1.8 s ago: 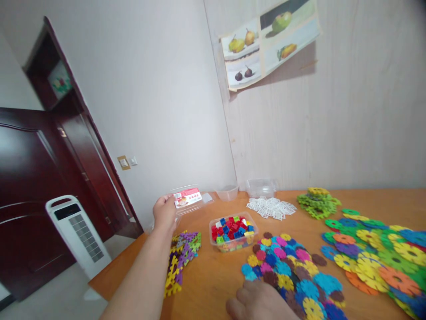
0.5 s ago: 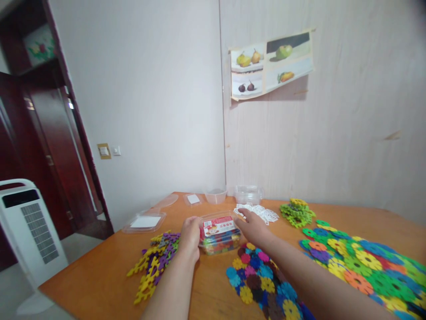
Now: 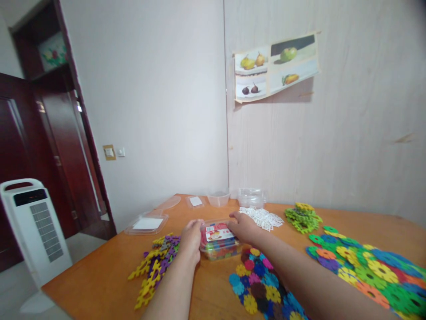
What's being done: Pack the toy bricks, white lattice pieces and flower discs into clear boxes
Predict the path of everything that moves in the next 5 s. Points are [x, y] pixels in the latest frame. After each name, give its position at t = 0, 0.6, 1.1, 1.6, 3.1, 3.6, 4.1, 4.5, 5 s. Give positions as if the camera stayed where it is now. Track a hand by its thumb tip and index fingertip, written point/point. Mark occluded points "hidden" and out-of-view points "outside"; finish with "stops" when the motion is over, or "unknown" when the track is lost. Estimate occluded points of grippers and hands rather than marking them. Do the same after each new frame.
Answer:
clear lid with red label: [219, 231] [219, 232] [219, 232] [220, 233] [221, 232] [224, 208] [215, 212] [221, 231] [224, 228]
left hand: [204, 220]/[204, 222] [203, 224]/[204, 229] [203, 224]/[205, 230] [204, 224]/[206, 229] [204, 218]/[205, 225] [187, 207]/[198, 213] [209, 214]/[209, 206] [212, 218]/[214, 213] [201, 219]/[204, 228]
right hand: [229, 222]/[230, 216] [229, 225]/[231, 217] [229, 224]/[229, 218] [229, 226]/[229, 218] [235, 222]/[232, 225] [240, 208]/[243, 208] [228, 211]/[234, 204] [233, 211]/[233, 213] [244, 224]/[243, 218]

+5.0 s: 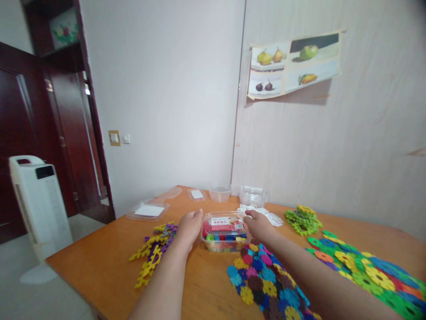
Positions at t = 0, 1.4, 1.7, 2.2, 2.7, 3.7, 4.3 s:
left hand: [203, 211]/[205, 220] [209, 218]/[209, 219] [207, 219]/[208, 220] [207, 219]/[207, 218] [208, 218]/[209, 217] [205, 218]/[208, 220] [209, 218]/[210, 221]
right hand: [245, 220]/[243, 215] [241, 223]/[238, 217] [241, 223]/[238, 217] [240, 219]/[235, 214] [245, 219]/[241, 213] [219, 244]/[217, 221] [220, 243]/[218, 220]

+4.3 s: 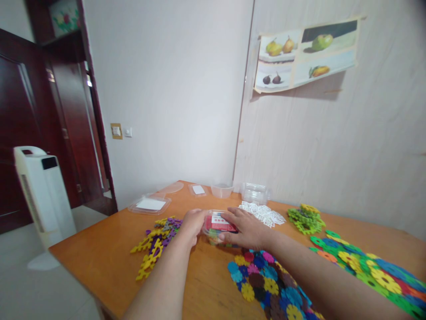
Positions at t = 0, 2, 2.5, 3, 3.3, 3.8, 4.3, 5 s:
clear lid with red label: [220, 220] [195, 202] [206, 207] stops
larger clear lid with red label: [150, 204] [150, 204] [150, 204] [154, 198] [155, 198] [152, 201] [153, 200] [164, 177]
left hand: [211, 213]/[211, 216] [184, 196]/[184, 200] unknown
right hand: [221, 239]/[220, 216] [275, 264]/[274, 238] [275, 265]/[272, 242] [273, 261]/[269, 238] [270, 263]/[265, 241] [270, 266]/[265, 244] stops

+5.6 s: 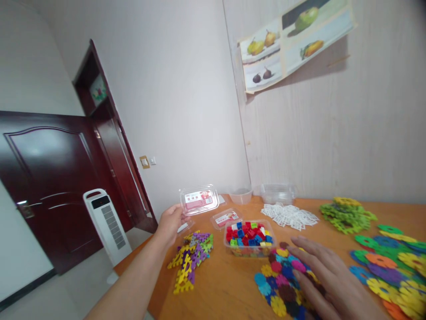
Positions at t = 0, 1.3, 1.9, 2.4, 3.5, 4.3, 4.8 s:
clear box of toy bricks: [249, 239] [249, 239] [249, 239] [249, 241] [249, 240] [257, 228] [385, 212]
larger clear lid with red label: [199, 199] [239, 231] [242, 230] [241, 230] [241, 231] [281, 220] outside
left hand: [188, 208]/[189, 208] [223, 227]/[223, 225] [222, 226]/[224, 228] [229, 230]/[229, 230] [228, 230]/[224, 237] [239, 220]/[235, 224] [355, 199]/[342, 202]
right hand: [300, 277]/[287, 251] [296, 262]/[286, 244] [269, 231]/[268, 223] [267, 228]/[264, 222] [267, 228]/[267, 223] [284, 222]/[284, 219] outside

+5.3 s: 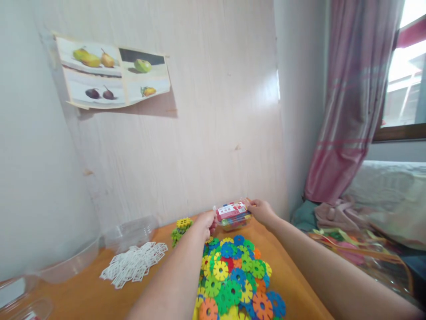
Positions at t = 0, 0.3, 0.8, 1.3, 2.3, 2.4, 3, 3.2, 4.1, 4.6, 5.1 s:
clear box of toy bricks: [233, 218] [237, 221] [230, 225] [231, 226] [229, 213] [229, 213] [230, 212] [230, 212] [230, 210] [237, 208] [237, 208]
larger clear lid with red label: [232, 210] [235, 213] [227, 215] [227, 215] [226, 203] [226, 203] [228, 201] [228, 200] [229, 200] [235, 201] [235, 201]
left hand: [221, 215]/[218, 219] [225, 217]/[222, 220] [227, 214]/[222, 218] [227, 216]/[222, 219] [227, 205]/[224, 206] [227, 206]/[224, 205] [226, 207]/[225, 205] [226, 206]/[225, 205] [226, 205]/[226, 204] [225, 205]/[226, 206] [223, 200]/[225, 204]
right hand: [247, 206]/[247, 209] [251, 208]/[252, 209] [226, 214]/[225, 212] [227, 216]/[226, 212] [226, 205]/[227, 201] [226, 204]/[228, 202] [228, 206]/[229, 206] [228, 206]/[228, 205] [231, 204]/[230, 204] [254, 198]/[253, 196] [254, 196]/[250, 197]

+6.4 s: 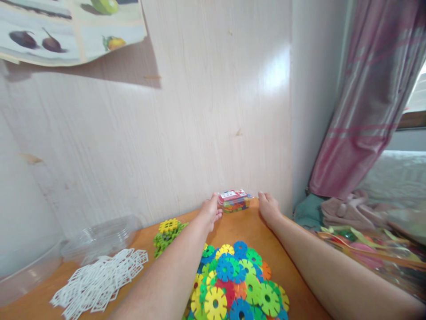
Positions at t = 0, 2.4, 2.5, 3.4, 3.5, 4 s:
left hand: [216, 193]/[221, 199] outside outside outside outside outside

